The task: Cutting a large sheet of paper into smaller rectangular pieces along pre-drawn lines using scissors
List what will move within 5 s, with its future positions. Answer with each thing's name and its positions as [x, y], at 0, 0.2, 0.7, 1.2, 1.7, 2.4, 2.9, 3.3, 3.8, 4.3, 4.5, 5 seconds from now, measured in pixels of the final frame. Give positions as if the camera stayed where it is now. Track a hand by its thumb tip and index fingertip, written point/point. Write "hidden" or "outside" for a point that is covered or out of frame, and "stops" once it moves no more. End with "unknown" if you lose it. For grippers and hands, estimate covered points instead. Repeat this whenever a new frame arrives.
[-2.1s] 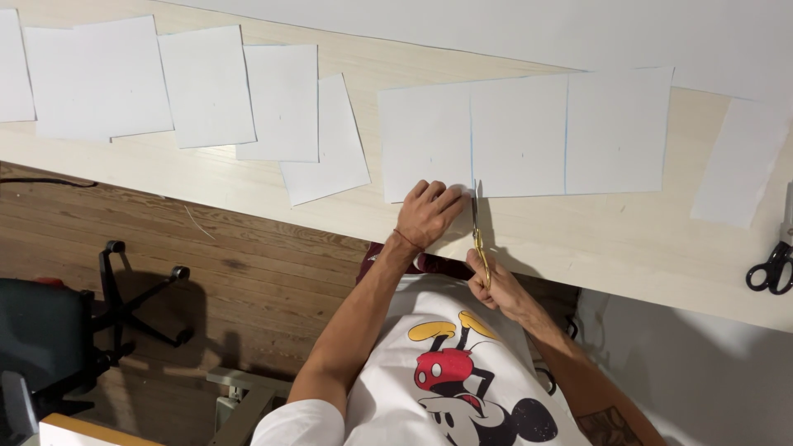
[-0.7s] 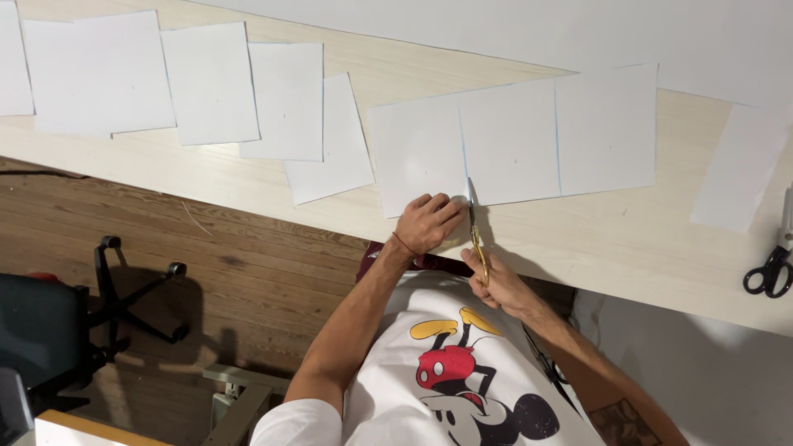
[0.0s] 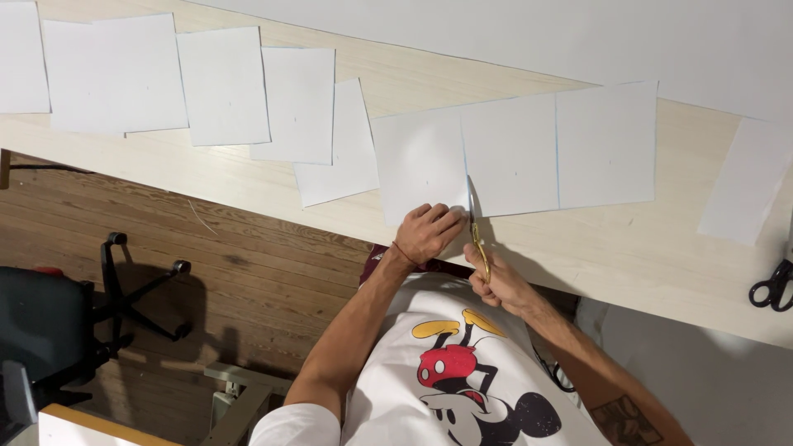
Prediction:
gold-handled scissors: [475, 230] [473, 231] [471, 225] [469, 228] [465, 221] [463, 202] [462, 187] [459, 171] [456, 160] [459, 140] [470, 155] [523, 280]
white paper strip with blue lines: [512, 154] [510, 155] [508, 156] [505, 160] [504, 158] [503, 155] [503, 154] [504, 155] [504, 152] [522, 157] [549, 155] [549, 155]
white paper rectangle: hidden hidden hidden hidden hidden hidden hidden hidden hidden [411, 167] [395, 160] [349, 136]
left hand: [462, 224]/[461, 224] [460, 224]/[460, 224] [462, 225]/[461, 222] [469, 246]/[464, 222] [469, 253]/[457, 226] [472, 258]/[457, 226] [473, 257]/[461, 223] [475, 257]/[460, 223] [477, 257]/[462, 222] [476, 257]/[468, 217] [462, 249]/[457, 203] [439, 226]/[425, 191]
right hand: [472, 242]/[457, 263] [468, 245]/[455, 264] [463, 232]/[465, 274] [460, 226]/[473, 279] [453, 222]/[456, 272] [452, 200]/[467, 251] [449, 187]/[461, 238] [454, 176]/[453, 203] [447, 165]/[448, 187] [450, 145]/[450, 169] [471, 162]/[460, 188] [520, 297]/[505, 311]

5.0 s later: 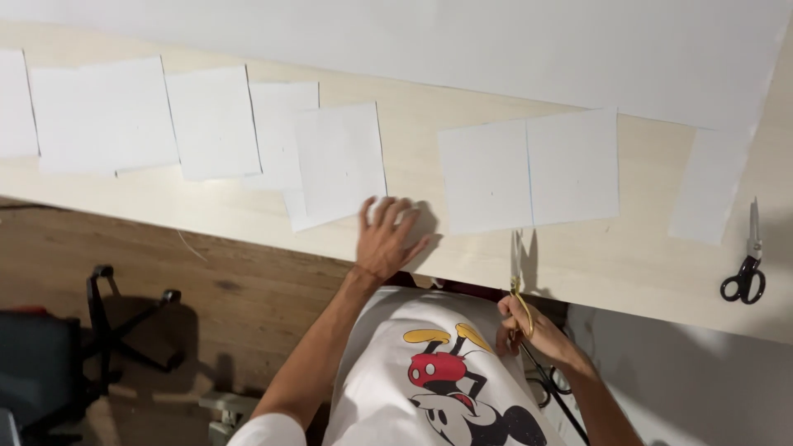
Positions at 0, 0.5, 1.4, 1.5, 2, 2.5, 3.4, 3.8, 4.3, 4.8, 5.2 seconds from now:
gold-handled scissors: [515, 287] [553, 271] [540, 263] [540, 263] [541, 262] [540, 262] [539, 254] [542, 249] [544, 244] [540, 241] [540, 236]
white paper strip with blue lines: [529, 171] [544, 173] [551, 174] [550, 174] [546, 179] [541, 184] [541, 192] [541, 193] [538, 194] stops
left hand: [432, 241]/[417, 208] [528, 228]/[523, 226] [539, 233]/[531, 236] [539, 233]/[532, 236] [542, 241]/[534, 240] [537, 248]/[530, 246] [538, 254]/[528, 255] [538, 254]/[527, 256] [537, 254]/[527, 256] [542, 267]/[529, 249] [542, 270]/[529, 251]
right hand: [514, 304]/[501, 319] [545, 281]/[558, 332] [535, 280]/[533, 297] [535, 280]/[531, 297] [538, 279]/[531, 296] [537, 280]/[534, 299] [539, 266]/[530, 288] [539, 258]/[527, 286] [535, 244]/[550, 300] [534, 247]/[529, 282] [536, 237]/[519, 278]

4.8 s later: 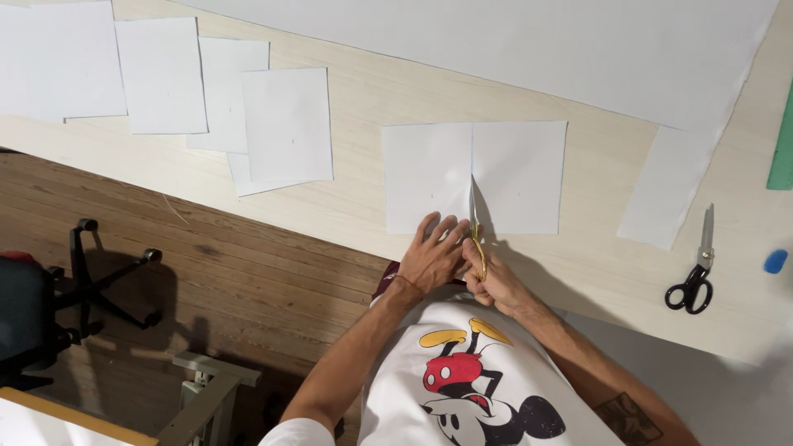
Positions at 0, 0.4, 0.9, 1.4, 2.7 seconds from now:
gold-handled scissors: [476, 229] [475, 224] [473, 205] [473, 187] [480, 172]
white paper strip with blue lines: [472, 177] [471, 178] [471, 177] [472, 176] [524, 175]
right hand: [468, 235]/[461, 270] [467, 224]/[452, 265] [467, 210]/[461, 234] [465, 194]/[462, 216] [475, 180]/[465, 201]

